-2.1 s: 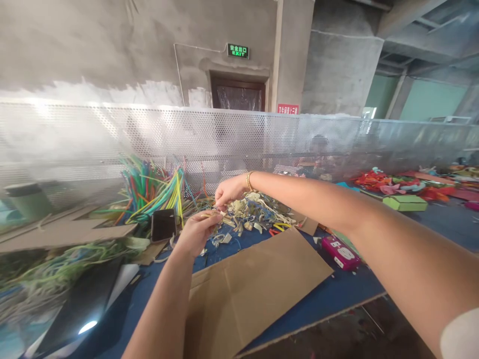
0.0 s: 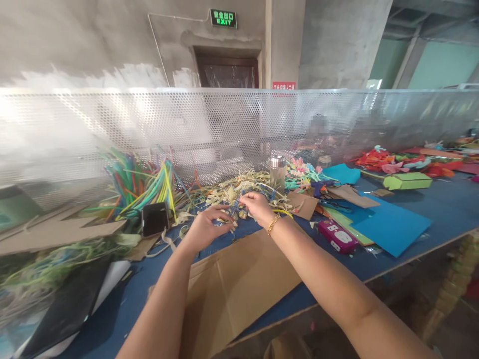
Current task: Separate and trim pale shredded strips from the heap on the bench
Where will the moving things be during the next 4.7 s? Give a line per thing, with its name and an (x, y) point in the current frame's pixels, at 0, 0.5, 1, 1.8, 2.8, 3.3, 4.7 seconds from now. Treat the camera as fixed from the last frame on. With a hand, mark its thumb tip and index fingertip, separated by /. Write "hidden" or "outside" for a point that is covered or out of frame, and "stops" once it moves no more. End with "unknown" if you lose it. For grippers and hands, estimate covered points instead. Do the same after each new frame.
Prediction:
small bunch of pale shredded strips: (231, 215) (191, 205) (191, 207) (186, 205) (220, 211) stops
left hand: (235, 226)/(234, 223) (190, 202)/(187, 203) (185, 201)/(181, 202) (178, 199)/(176, 198) (219, 209)/(216, 209) (227, 211)/(224, 210) (226, 213)/(222, 215)
right hand: (240, 200)/(241, 202) (270, 181)/(270, 181) (273, 183)/(272, 181) unknown

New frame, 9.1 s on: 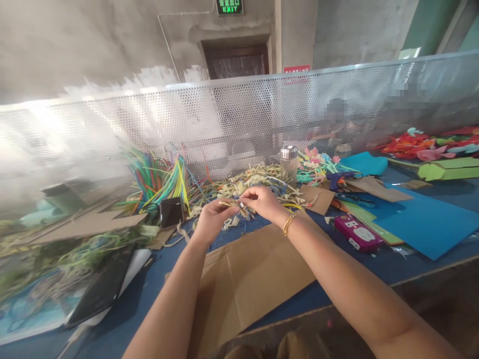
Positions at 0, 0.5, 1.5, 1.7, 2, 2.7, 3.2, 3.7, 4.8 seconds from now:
left hand: (241, 210)/(238, 206) (234, 201)/(230, 203) (235, 203)/(231, 202) (235, 204)/(232, 203) (231, 199)/(230, 199) (234, 203)/(232, 201) (234, 201)/(232, 199) (235, 200)/(232, 198) (227, 207)/(227, 210)
right hand: (239, 201)/(241, 203) (238, 198)/(238, 202) (236, 200)/(237, 201) (236, 201)/(237, 201) (234, 201)/(238, 204) (238, 203)/(244, 208) (235, 202)/(236, 200) (233, 205)/(244, 210) (239, 209)/(247, 216)

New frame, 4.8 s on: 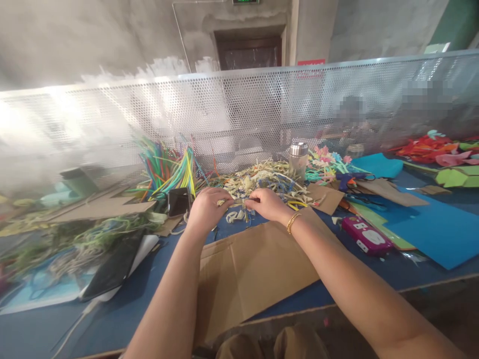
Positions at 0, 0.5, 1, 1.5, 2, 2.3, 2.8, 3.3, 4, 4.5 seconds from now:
small bunch of pale shredded strips: (238, 202) (248, 205) (252, 213) (253, 215) (251, 216) (251, 218) (249, 219) (252, 218) (251, 218) (252, 215)
left hand: (234, 200)/(234, 202) (248, 207)/(247, 211) (255, 215)/(252, 213) (252, 217)/(251, 215) (253, 219)/(249, 219) (253, 221)/(249, 219) (252, 221)/(248, 219) (253, 220)/(247, 219) (253, 223)/(248, 220) (251, 218)/(250, 212)
right hand: (246, 203)/(253, 210) (246, 209)/(254, 215) (253, 218)/(255, 221) (261, 206)/(261, 210) (257, 209)/(253, 208) (257, 216)/(254, 217) (256, 219)/(252, 221) (256, 211)/(257, 215) (254, 218)/(253, 220) (256, 213)/(257, 214)

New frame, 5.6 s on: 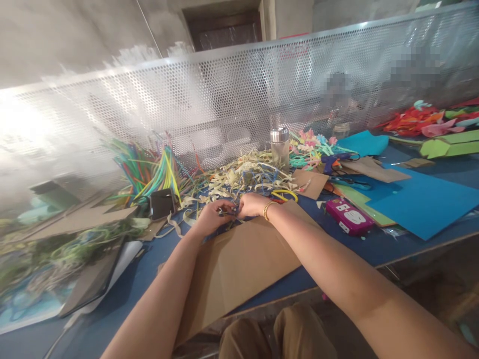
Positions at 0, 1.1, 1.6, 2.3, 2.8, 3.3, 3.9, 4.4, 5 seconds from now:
small bunch of pale shredded strips: (234, 210) (231, 209) (228, 203) (202, 202) (221, 193) (222, 195) (222, 195) (225, 202) (224, 202)
left hand: (235, 218)/(235, 208) (234, 218)/(229, 207) (231, 207)/(227, 197) (217, 201)/(210, 196) (222, 197)/(216, 194) (223, 195)/(223, 195) (223, 194)/(221, 198) (229, 203)/(229, 203) (228, 202)/(228, 202)
right hand: (240, 220)/(242, 216) (238, 219)/(236, 212) (235, 194)/(235, 196) (289, 136)/(286, 140) (227, 191)/(229, 194) (229, 192)/(229, 195) (227, 195)/(227, 197) (228, 198)/(232, 199) (229, 199)/(231, 201)

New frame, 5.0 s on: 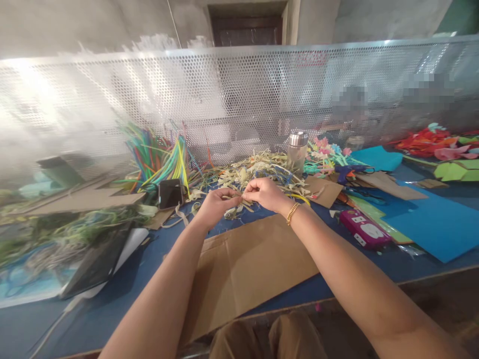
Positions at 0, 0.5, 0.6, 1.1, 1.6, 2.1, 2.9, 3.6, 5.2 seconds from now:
small bunch of pale shredded strips: (239, 199) (236, 192) (235, 192) (238, 194) (238, 194) (239, 197) (247, 203) (250, 208) hidden
left hand: (245, 200)/(242, 200) (235, 189)/(232, 193) (235, 189)/(232, 193) (241, 192)/(237, 194) (241, 192)/(236, 195) (245, 198)/(240, 197) (245, 202)/(241, 202) (247, 206)/(244, 204) unknown
right hand: (244, 197)/(246, 199) (242, 193)/(244, 191) (240, 194)/(242, 192) (240, 197)/(245, 199) (240, 197)/(245, 200) (245, 194)/(247, 196) (253, 176)/(255, 184) (252, 187)/(249, 188) (249, 185)/(251, 188)

